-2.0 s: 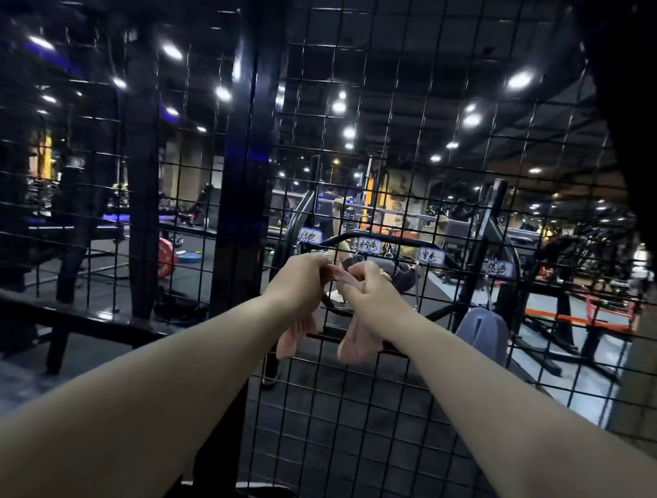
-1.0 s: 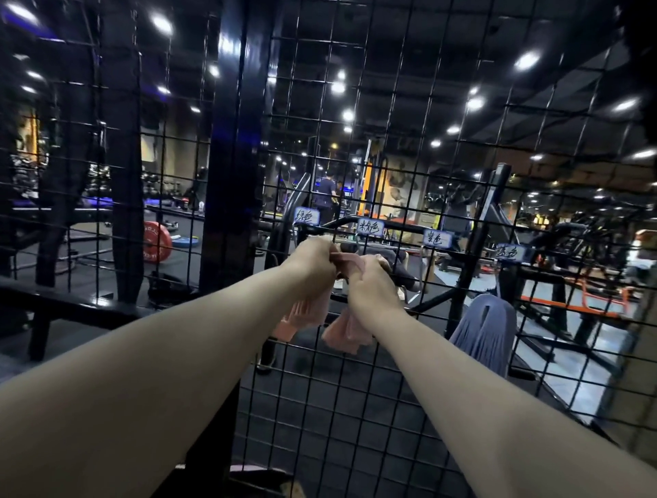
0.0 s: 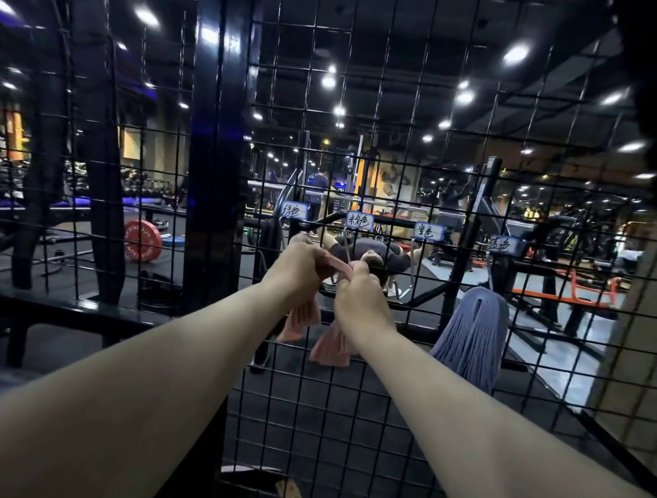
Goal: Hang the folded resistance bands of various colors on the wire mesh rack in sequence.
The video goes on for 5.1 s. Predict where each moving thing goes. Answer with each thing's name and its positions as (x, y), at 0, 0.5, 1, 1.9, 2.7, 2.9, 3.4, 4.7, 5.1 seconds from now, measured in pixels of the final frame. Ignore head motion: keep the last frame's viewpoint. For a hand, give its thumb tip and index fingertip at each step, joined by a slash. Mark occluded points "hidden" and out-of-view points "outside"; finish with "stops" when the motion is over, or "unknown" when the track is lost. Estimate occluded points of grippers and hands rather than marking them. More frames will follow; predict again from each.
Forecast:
pink resistance band bundle: (337, 267) (333, 280) (334, 299) (327, 313) stops
left hand: (335, 267)/(334, 265) (332, 283)/(333, 277) (331, 325)/(338, 310) (291, 347)/(308, 342) (298, 333)/(308, 329) (300, 331)/(309, 327) (311, 354)/(320, 335) (316, 347)/(316, 339) (321, 351)/(307, 333)
right hand: (347, 275)/(347, 264) (343, 278)/(347, 275) (323, 302)/(350, 284) (341, 333)/(332, 355) (335, 343)/(330, 350) (333, 346)/(327, 352) (332, 354)/(328, 351) (332, 363)/(326, 359) (351, 343)/(357, 352)

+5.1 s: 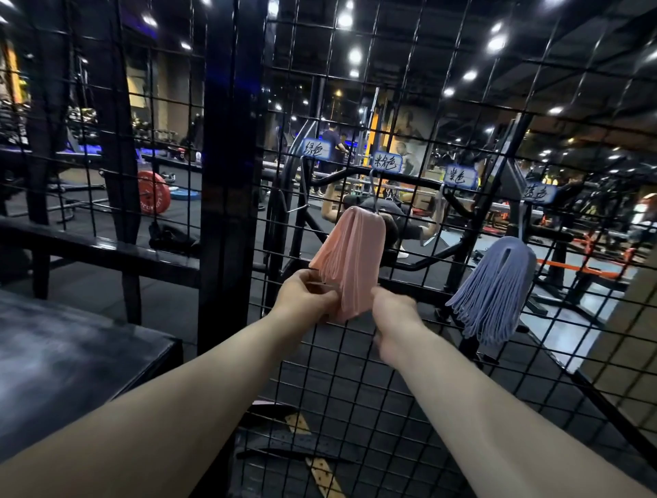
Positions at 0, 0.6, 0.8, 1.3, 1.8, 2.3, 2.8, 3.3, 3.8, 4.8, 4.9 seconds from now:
pink resistance band bundle: (350, 258) (352, 253) (353, 254) (351, 255) (349, 257) (349, 259) (346, 247) stops
left hand: (341, 294)/(326, 277) (342, 283)/(338, 271) (348, 270)/(328, 256) (332, 268)/(329, 269) (334, 269)/(330, 259) (342, 289)/(338, 289) (340, 276)/(337, 270) (334, 255)/(333, 253) (333, 263)/(332, 259) (342, 269)/(335, 268) (343, 265)/(327, 260)
right hand: (371, 288)/(375, 298) (346, 277)/(373, 260) (350, 277)/(371, 261) (358, 277)/(366, 266) (359, 278)/(365, 274) (373, 285)/(373, 245) (357, 279)/(349, 247) (348, 243)/(372, 235) (366, 241)/(373, 230) (368, 232)/(375, 217) (365, 237)/(377, 223)

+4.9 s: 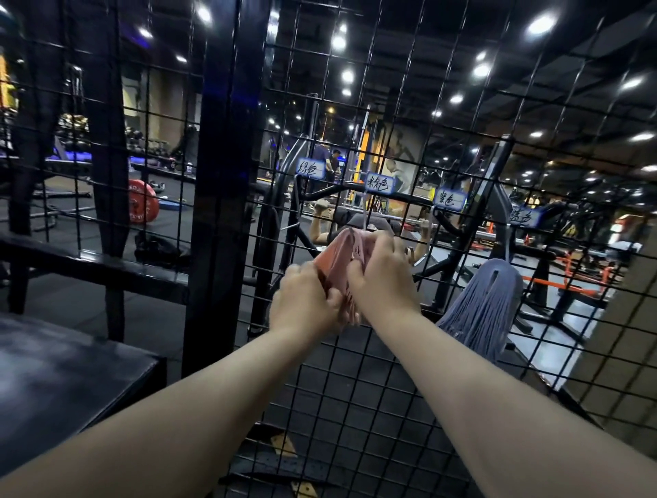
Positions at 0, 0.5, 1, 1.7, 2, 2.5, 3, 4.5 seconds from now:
pink resistance band bundle: (340, 265) (348, 275) (347, 287) (347, 282) (346, 275) (355, 282) (353, 283) (338, 294)
left hand: (334, 284)/(319, 278) (343, 254)/(342, 228) (348, 246)/(349, 242) (349, 246)/(353, 233) (352, 246)/(349, 236) (349, 243)/(359, 239) (344, 241)/(347, 244) (338, 249)/(348, 233)
right hand: (357, 256)/(369, 242) (357, 258)/(373, 246) (354, 246)/(365, 238) (355, 254)/(373, 225) (365, 258)/(378, 248) (377, 237)/(375, 225) (364, 234)/(361, 223) (355, 254)/(359, 229)

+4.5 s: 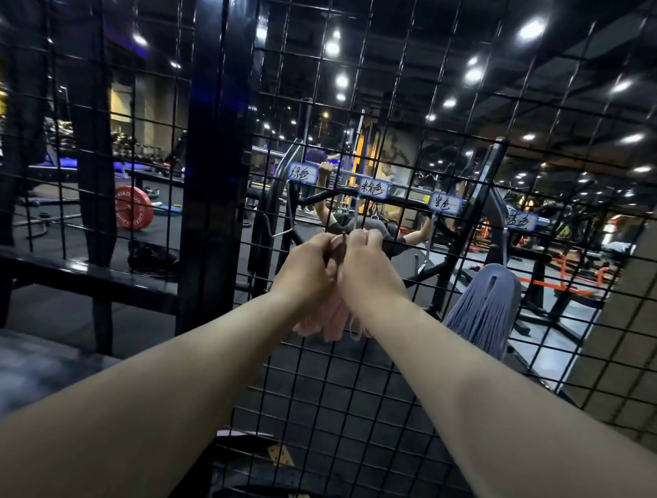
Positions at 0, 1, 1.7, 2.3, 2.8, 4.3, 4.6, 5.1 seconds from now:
pink resistance band bundle: (333, 303) (339, 276) (341, 278) (341, 282) (339, 287) (334, 288) stops
left hand: (332, 256)/(341, 239) (341, 304)/(349, 292) (339, 319)/(348, 294) (334, 315)/(343, 315) (334, 324)/(332, 325) (321, 326)/(318, 307) (322, 326)/(318, 305) (318, 333)/(318, 307)
right hand: (349, 261)/(353, 235) (338, 306)/(344, 278) (346, 317)/(345, 312) (343, 328)/(349, 309) (340, 336)/(346, 332) (349, 321)/(343, 322) (347, 323)/(340, 327) (344, 332)/(342, 332)

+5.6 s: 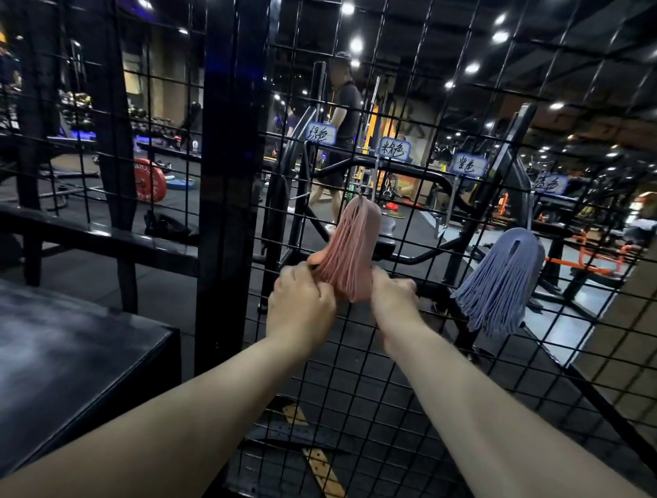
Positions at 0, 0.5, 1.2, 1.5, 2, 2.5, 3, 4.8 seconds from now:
pink resistance band bundle: (351, 249) (361, 230) (357, 235) (358, 239) (360, 233) (362, 234) (361, 238) (343, 307)
left hand: (320, 281)/(315, 271) (344, 262)/(343, 229) (361, 202)/(369, 215) (354, 222)/(362, 229) (351, 231)/(362, 233) (354, 242)/(364, 245) (347, 239)/(356, 243) outside
right hand: (378, 268)/(378, 285) (349, 232)/(379, 235) (365, 205)/(380, 212) (365, 219)/(372, 216) (360, 237)/(369, 226) (357, 247)/(388, 221) (375, 251)/(387, 230) outside

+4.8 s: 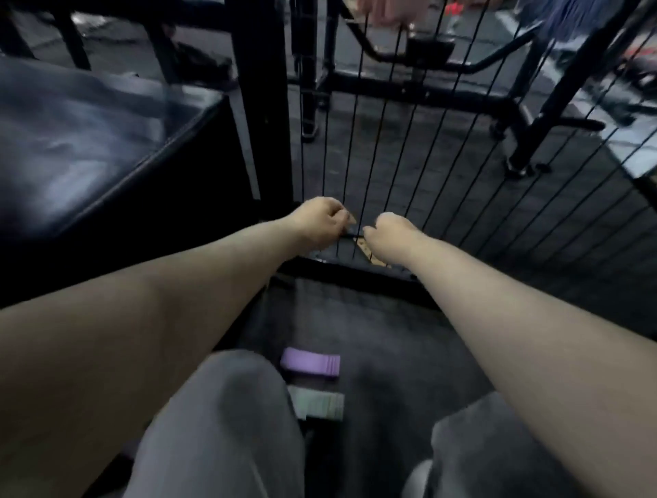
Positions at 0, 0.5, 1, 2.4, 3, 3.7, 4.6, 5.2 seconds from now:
purple resistance band bundle: (311, 362) (311, 362) (311, 362) (314, 366) (327, 329) (402, 281) (456, 302) (462, 256)
right hand: (370, 228)/(374, 240) (337, 357)/(341, 354) (332, 378)/(336, 384) (323, 375)/(335, 373) (328, 328)/(328, 308) (396, 237)/(382, 244) (497, 227)/(431, 212) (524, 188)/(479, 152)

